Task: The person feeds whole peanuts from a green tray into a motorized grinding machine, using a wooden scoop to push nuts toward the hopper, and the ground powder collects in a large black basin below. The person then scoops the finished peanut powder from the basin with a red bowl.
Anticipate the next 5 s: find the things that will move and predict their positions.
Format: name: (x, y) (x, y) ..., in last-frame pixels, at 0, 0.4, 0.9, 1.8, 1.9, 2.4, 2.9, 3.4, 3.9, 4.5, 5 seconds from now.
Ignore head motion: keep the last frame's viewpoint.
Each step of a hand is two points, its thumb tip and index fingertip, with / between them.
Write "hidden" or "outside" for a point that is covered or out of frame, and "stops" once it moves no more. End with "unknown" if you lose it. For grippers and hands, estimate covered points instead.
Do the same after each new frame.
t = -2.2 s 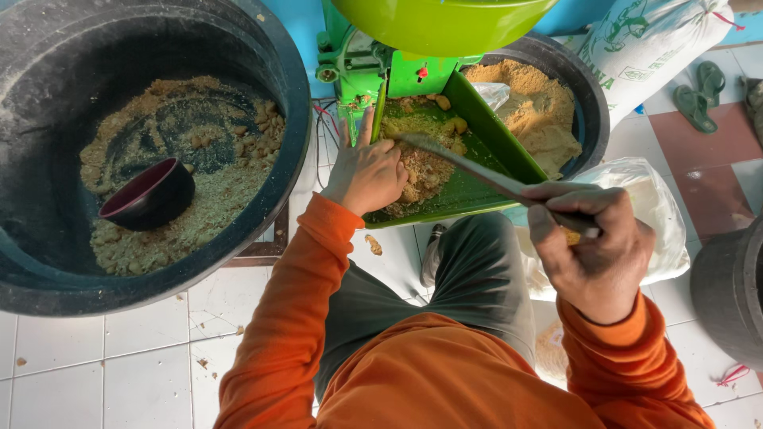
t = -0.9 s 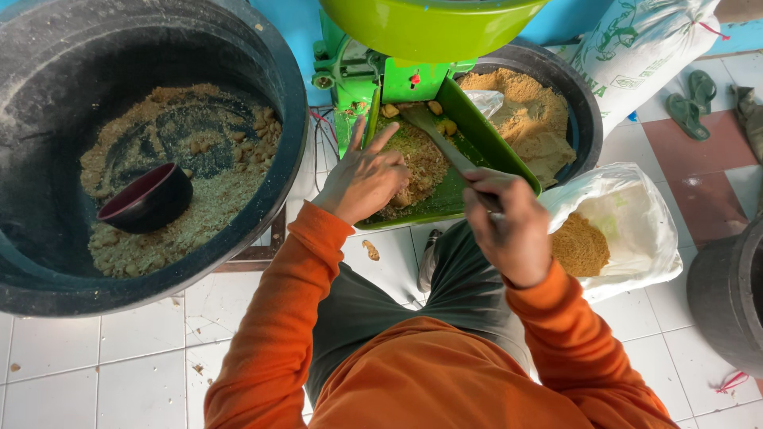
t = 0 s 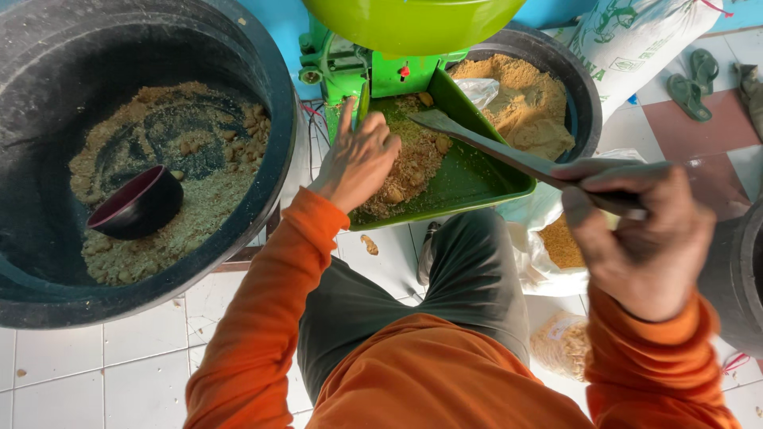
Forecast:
wooden spatula: (507, 155) (458, 149) (438, 150) (437, 136) (439, 134) (453, 171) (431, 156) (438, 139) (434, 160) (460, 159) (469, 156)
left hand: (381, 150)/(387, 148) (377, 156)/(376, 157) (381, 177)/(375, 174) (389, 199)/(383, 196) (389, 193)/(380, 194) (375, 175)/(371, 167) (377, 170)/(373, 167) (372, 167)/(376, 156) (364, 178)/(364, 179) (373, 175)/(376, 169) (374, 184)/(377, 173)
right hand: (573, 199)/(596, 197) (492, 177)/(511, 174) (465, 190)/(482, 185) (458, 184)/(472, 176) (466, 178)/(480, 170) (497, 210)/(517, 195) (451, 194)/(473, 184) (466, 184)/(482, 176) (467, 210)/(484, 202) (496, 200)/(516, 198) (514, 203)/(536, 199)

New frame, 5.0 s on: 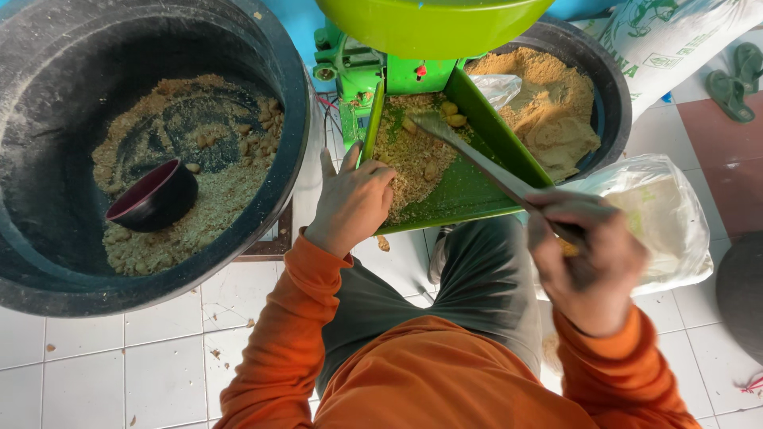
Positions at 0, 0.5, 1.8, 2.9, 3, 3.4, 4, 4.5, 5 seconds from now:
wooden spatula: (486, 166) (439, 167) (466, 156) (484, 153) (479, 152) (459, 144) (479, 164) (455, 144) (452, 160)
left hand: (387, 186)/(391, 174) (387, 186)/(387, 179) (385, 188)/(390, 178) (384, 186)/(390, 175) (383, 186)/(389, 177) (385, 188)/(387, 181) (376, 201)/(379, 186) (377, 158)/(375, 166) (387, 183)/(387, 169)
right hand: (533, 217)/(556, 214) (464, 219)/(480, 215) (484, 209)/(499, 203) (506, 199)/(526, 201) (502, 198)/(523, 198) (470, 187)/(485, 181) (505, 209)/(521, 207) (474, 185)/(487, 180) (481, 213)/(500, 208)

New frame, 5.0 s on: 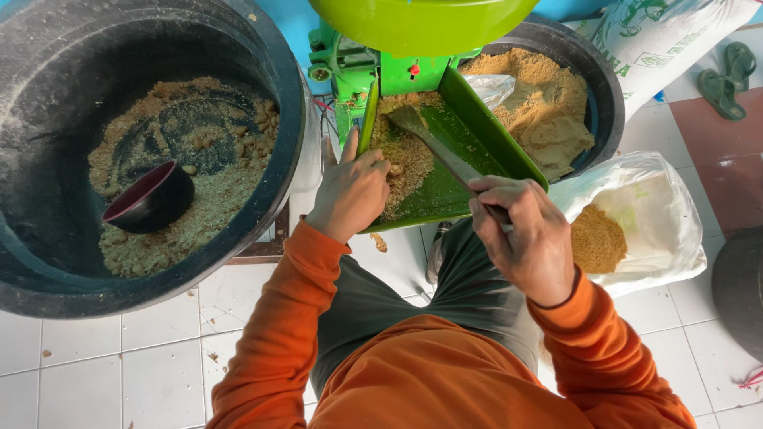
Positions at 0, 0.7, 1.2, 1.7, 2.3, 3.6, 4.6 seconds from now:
wooden spatula: (446, 156) (448, 148) (455, 139) (443, 173) (430, 150) (441, 151) (471, 148)
right hand: (475, 209)/(494, 203) (473, 195)/(484, 188) (470, 183)/(482, 177) (487, 219)/(500, 213) (454, 197)/(464, 192) (470, 205)/(482, 200) (512, 190)/(527, 184)

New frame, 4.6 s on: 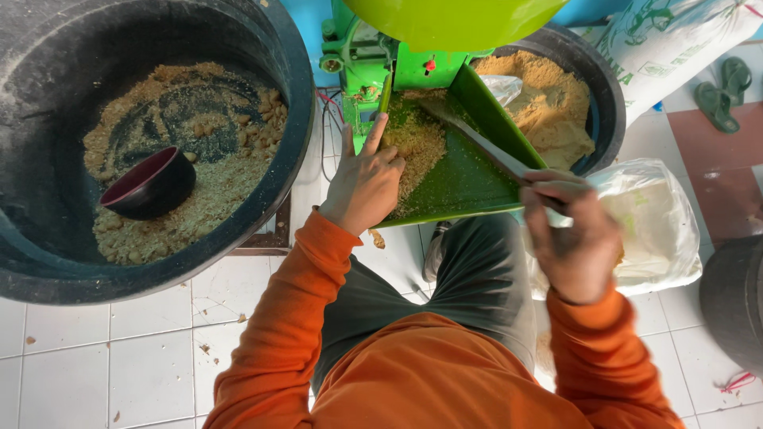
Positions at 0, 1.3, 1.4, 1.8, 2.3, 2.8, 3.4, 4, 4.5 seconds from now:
wooden spatula: (488, 147) (449, 152) (443, 153) (504, 162) (484, 140) (488, 143) (464, 132) (470, 159) (507, 162)
left hand: (391, 175)/(394, 170) (390, 193)/(379, 194) (386, 183)/(379, 189) (397, 158)/(399, 165) (396, 158)/(401, 160) (404, 172)/(407, 169) (403, 186)/(409, 183) (406, 185)/(409, 181) (404, 187)/(404, 185)
right hand: (527, 191)/(543, 186) (474, 199)/(487, 197) (467, 201)/(476, 196) (544, 205)/(561, 204) (512, 181)/(528, 181) (528, 184)/(545, 183) (483, 183)/(496, 177) (518, 210)/(527, 204) (547, 212)/(563, 207)

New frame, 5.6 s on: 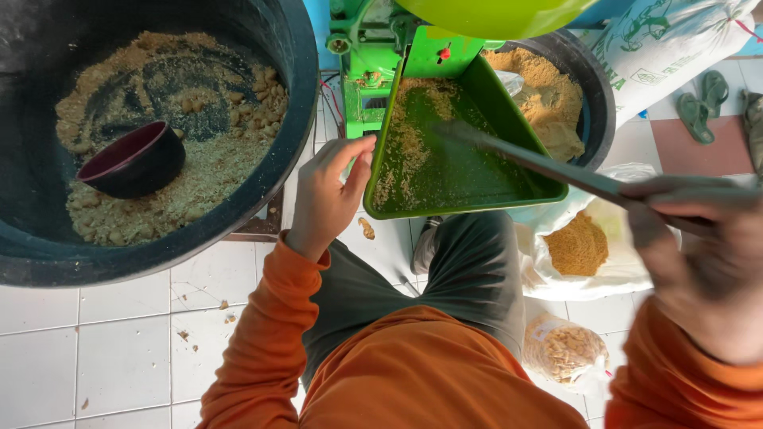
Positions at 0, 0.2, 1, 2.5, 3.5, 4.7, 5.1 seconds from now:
wooden spatula: (554, 168) (531, 230) (471, 136) (557, 151) (557, 159) (549, 202) (491, 211)
left hand: (367, 156)/(371, 137) (371, 161)/(373, 144) (422, 196)/(434, 172) (408, 119)/(403, 127) (422, 125)/(421, 117) (318, 255)/(320, 249) (322, 245)/(323, 240)
right hand: (636, 217)/(654, 207) (629, 270)/(656, 267) (521, 176)/(537, 179) (576, 207)/(600, 210) (579, 216)/(601, 226) (650, 255)/(664, 248) (545, 269)/(565, 258)

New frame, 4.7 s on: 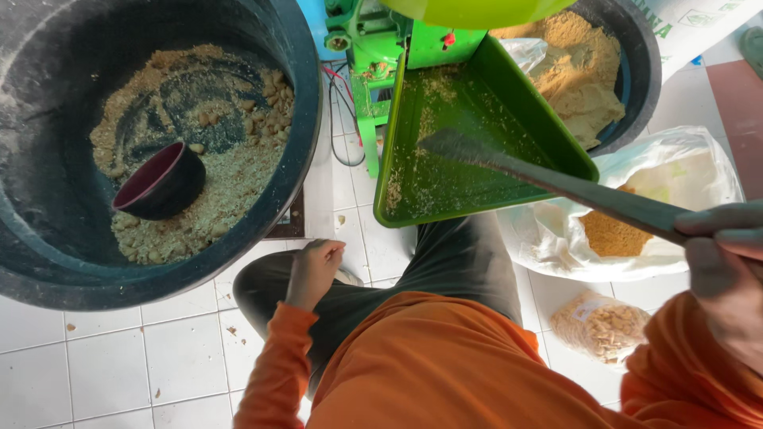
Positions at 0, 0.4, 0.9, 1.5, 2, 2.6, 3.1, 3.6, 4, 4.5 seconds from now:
wooden spatula: (572, 187) (506, 207) (478, 115) (497, 107) (543, 113) (536, 138) (500, 68) (408, 85) stops
red and black bowl: (160, 181) (160, 181) (160, 181) (160, 181) (160, 181) (160, 181) (153, 180) (109, 152) (74, 175) (85, 173)
left hand: (341, 252)/(342, 245) (344, 241)/(345, 235) (339, 245)/(340, 229) (328, 234)/(329, 217) (275, 229)/(266, 211) (189, 237)/(168, 222) (105, 182)/(112, 212) (82, 182)/(67, 180) (67, 212)/(44, 209) (73, 211)/(60, 210)
right hand: (697, 237)/(714, 229) (569, 265)/(590, 254) (504, 165)/(516, 162) (528, 152)/(539, 147) (675, 164)/(680, 172) (684, 165)/(685, 175) (599, 108)/(612, 102) (412, 150)/(401, 127) (193, 220)/(185, 217) (187, 212)/(185, 209)

